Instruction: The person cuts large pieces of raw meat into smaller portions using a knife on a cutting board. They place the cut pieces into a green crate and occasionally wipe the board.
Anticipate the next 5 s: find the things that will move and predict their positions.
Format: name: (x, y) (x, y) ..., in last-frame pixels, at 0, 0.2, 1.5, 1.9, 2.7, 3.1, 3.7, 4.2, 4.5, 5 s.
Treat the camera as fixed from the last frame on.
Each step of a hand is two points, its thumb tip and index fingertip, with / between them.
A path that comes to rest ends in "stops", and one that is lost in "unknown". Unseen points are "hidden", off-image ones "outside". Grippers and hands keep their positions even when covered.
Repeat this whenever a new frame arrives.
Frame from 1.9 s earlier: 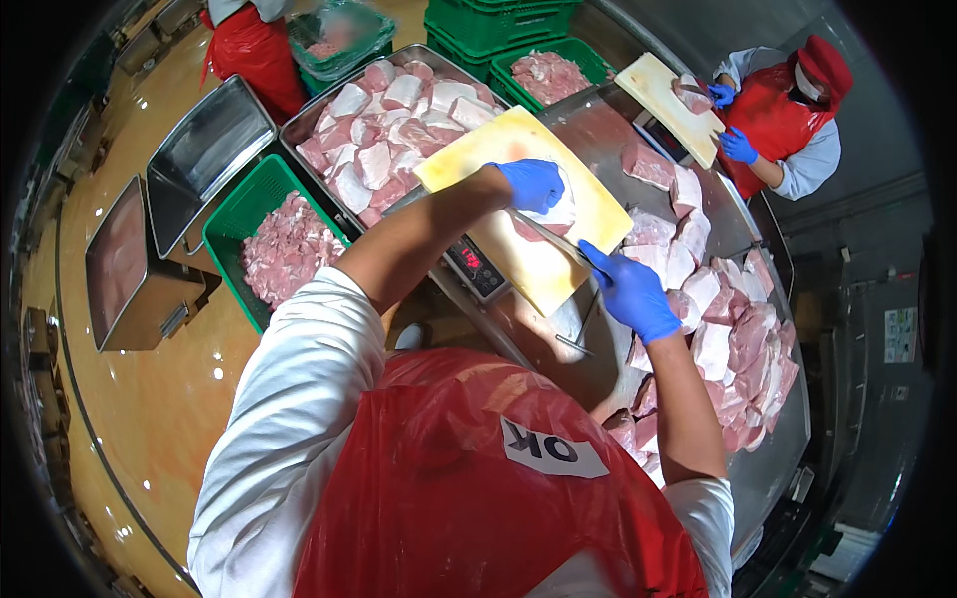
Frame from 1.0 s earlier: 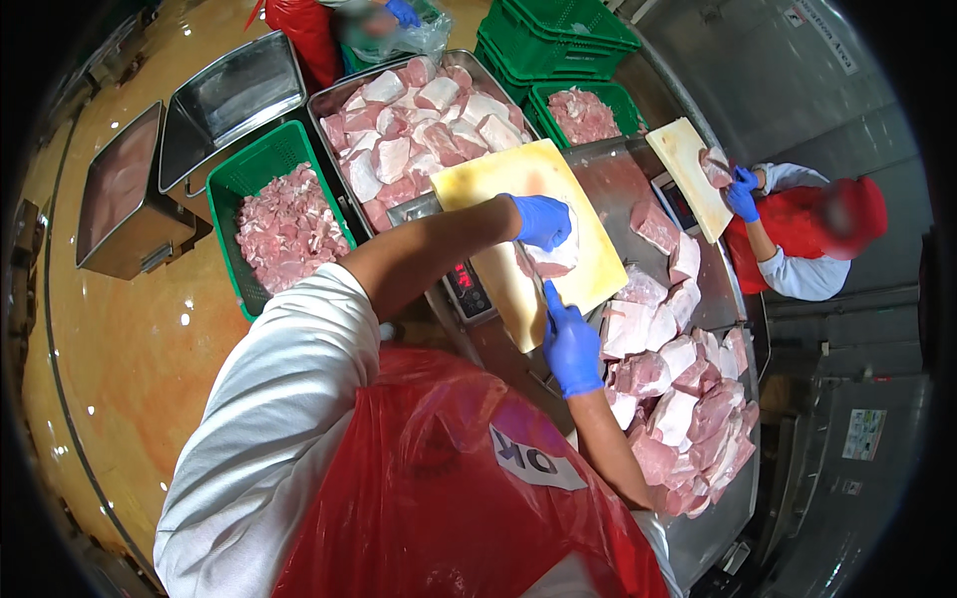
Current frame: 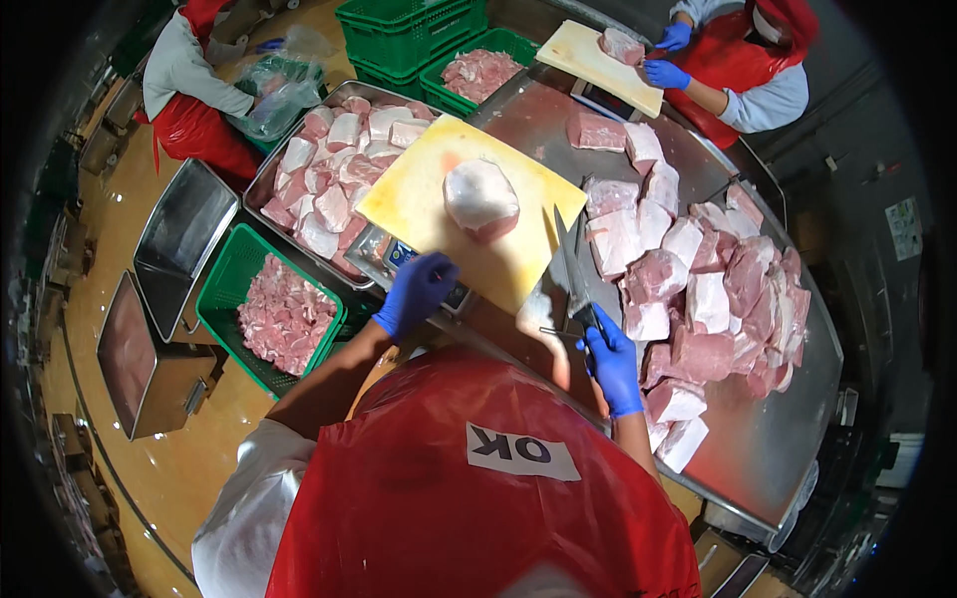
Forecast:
knife with black handle: (577, 287) (573, 275) (631, 360) (603, 324) (518, 263) (539, 284) (563, 285) (538, 269) (547, 259) (562, 275)
small pork scrap: hidden hidden (549, 309) (370, 318) hidden hidden hidden hidden hidden hidden
left hand: (450, 272)/(446, 270) (461, 284)/(460, 270) (552, 323)/(555, 321) (373, 325)/(372, 316) (436, 169)/(440, 158) (470, 175)/(471, 177) (453, 161)/(458, 154) (465, 204)/(450, 189) (476, 197)/(466, 182) (473, 216)/(501, 167)
right hand: (590, 332)/(592, 307) (579, 315)/(583, 291) (626, 400)/(631, 383) (607, 369)/(612, 349) (553, 302)/(546, 273) (567, 334)/(569, 306) (565, 331)/(569, 310) (547, 308)/(550, 288) (562, 298)/(566, 270) (579, 324)/(584, 294)

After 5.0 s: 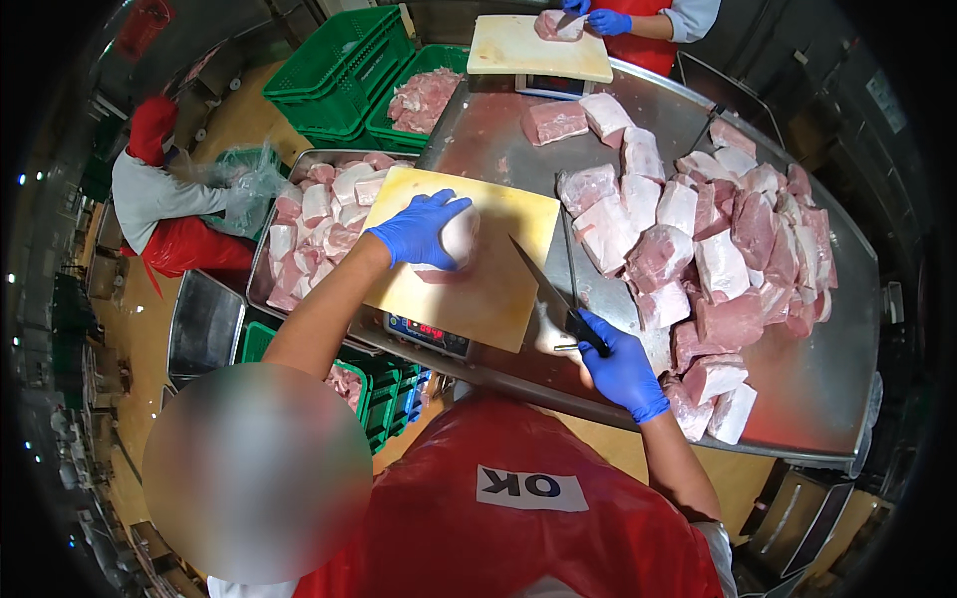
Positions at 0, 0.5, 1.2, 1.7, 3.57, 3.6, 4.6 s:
knife with black handle: (556, 299) (519, 240) (501, 226) (472, 210) (493, 288) (496, 299) (496, 301)
rounded pork piece with white fat cap: (449, 242) (464, 242) (463, 242) (465, 243) (459, 254) (460, 253) (467, 264)
left hand: (455, 263)/(467, 202) (458, 267)/(473, 214) (451, 270)/(469, 217) (449, 270)/(466, 219) (458, 246)/(469, 215) (458, 246)/(468, 214) (460, 268)/(469, 251)
right hand: (585, 346)/(583, 312) (557, 287)/(546, 256) (540, 267)/(528, 244) (511, 241)/(502, 228) (493, 359)/(500, 330) (495, 372)/(501, 343) (502, 369)/(511, 331)

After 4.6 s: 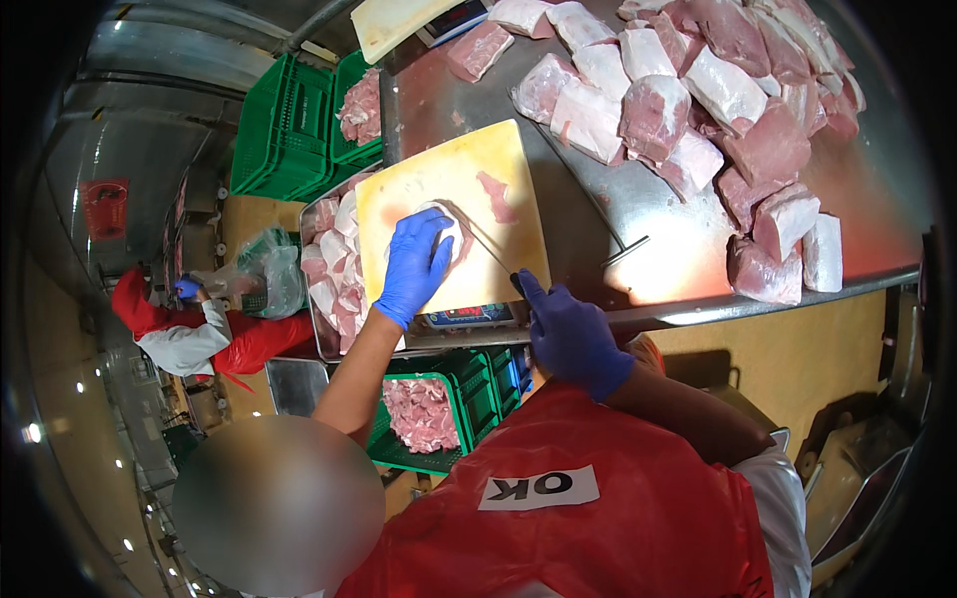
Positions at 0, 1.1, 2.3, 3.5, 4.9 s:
knife with black handle: (495, 256) (522, 243) (470, 229) (513, 257) (499, 287)
rounded pork piece with white fat cap: (441, 239) (445, 234) (450, 251) (447, 258) (448, 259)
left hand: (449, 243)/(447, 223) (464, 255)/(445, 204) (453, 247)/(446, 231) (460, 276)/(459, 249) (460, 256)/(457, 246)
right hand: (537, 320)/(527, 277) (559, 295)/(549, 261) (528, 278)/(511, 246) (568, 317)/(551, 272) (531, 358)/(528, 305)

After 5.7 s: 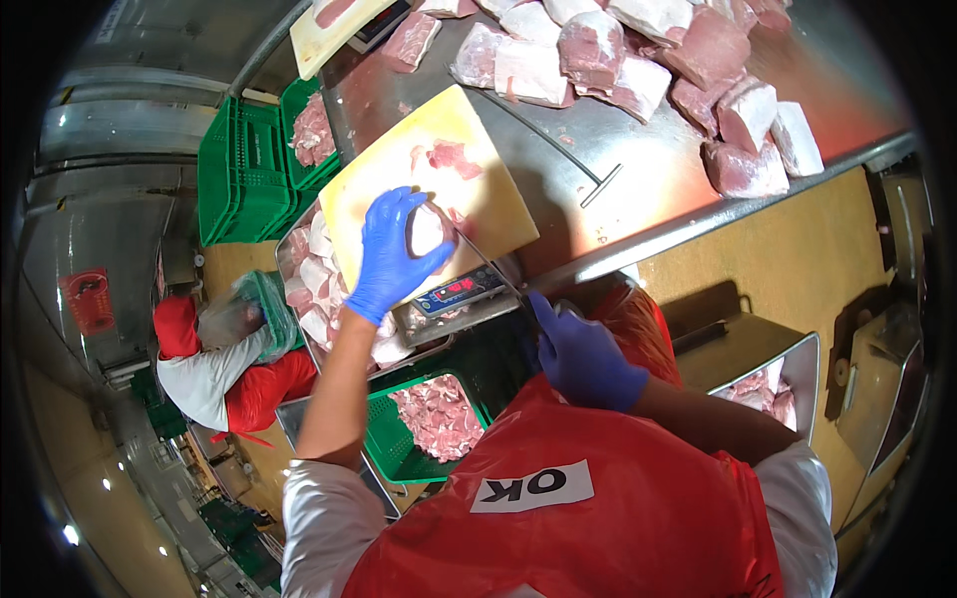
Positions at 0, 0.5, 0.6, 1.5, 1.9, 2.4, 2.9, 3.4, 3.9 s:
knife with black handle: (498, 271) (467, 231) (477, 241) (475, 225) (445, 221) (453, 222) (496, 265) (405, 215) (477, 193)
rounded pork piece with white fat cap: (425, 233) (421, 232) (420, 235) (403, 241) (405, 243) (402, 245) (400, 250) (403, 258) (397, 250)
left hand: (449, 244)/(424, 198) (442, 234)/(414, 199) (437, 228)/(423, 205) (417, 220)/(386, 196) (412, 216)/(404, 199) (406, 219)/(380, 197) (390, 214)/(380, 210) (389, 222)/(384, 216) (409, 241)/(364, 205)
right hand: (542, 333)/(534, 288) (519, 283)/(501, 244) (528, 300)/(510, 257) (533, 282)/(518, 247) (495, 265)/(479, 238) (505, 271)/(488, 238) (559, 314)/(540, 280) (448, 254)/(437, 234) (534, 223)/(514, 201)

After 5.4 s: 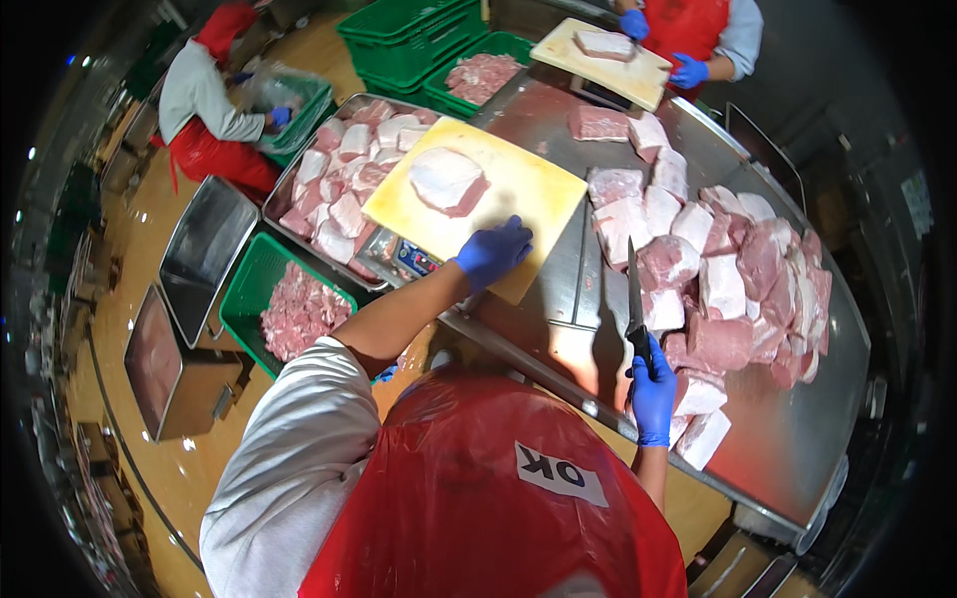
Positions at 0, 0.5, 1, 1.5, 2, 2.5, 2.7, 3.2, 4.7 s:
knife with black handle: (636, 306) (584, 272) (574, 267) (571, 279) (596, 300) (594, 272) (590, 278) (540, 285) (590, 288)
rounded pork piece with white fat cap: (447, 181) (447, 181) (447, 181) (447, 181) (465, 179) (415, 132) (365, 107) hidden hidden
bunch of thin pork trimmings: (513, 239) (273, 317) hidden hidden hidden hidden hidden hidden hidden
left hand: (522, 250)/(519, 245) (282, 302)/(280, 310) (301, 315)/(306, 331) (322, 252)/(313, 251) (479, 193)/(467, 146) (421, 114)/(421, 117) (351, 76)/(363, 98) (335, 225)/(339, 231) (484, 297)/(500, 281)
right hand: (636, 362)/(643, 336) (600, 324)/(601, 296) (591, 320)/(595, 292) (586, 333)/(590, 305) (601, 354)/(608, 327) (596, 331)/(606, 304) (591, 334)/(605, 308) (541, 336)/(560, 309) (593, 334)/(610, 313)

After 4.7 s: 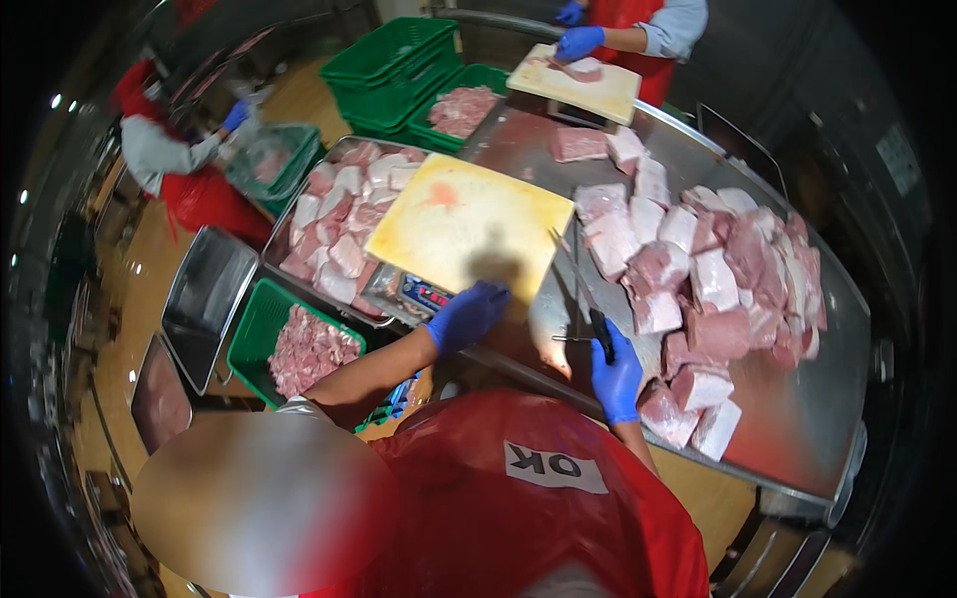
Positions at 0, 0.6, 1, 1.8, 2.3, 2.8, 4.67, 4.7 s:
knife with black handle: (588, 299) (448, 290) (354, 302) (349, 305) (393, 288) (621, 361) hidden hidden
large pink pork chunk: (719, 335) (719, 335) (719, 335) (719, 335) (719, 335) (719, 335) (545, 308) (538, 302)
left hand: (487, 321)/(500, 305) (320, 335)/(288, 318) (346, 320)/(318, 294) (333, 325)/(314, 300) (329, 393)/(328, 391) (334, 339)/(331, 339) (549, 284)/(571, 287) (546, 285)/(563, 280)
right hand: (596, 342)/(609, 320) (487, 319)/(477, 289) (392, 313)/(373, 290) (385, 318)/(369, 300) (433, 323)/(428, 293) (615, 399)/(633, 388) (571, 350)/(567, 320) (565, 348)/(558, 317)

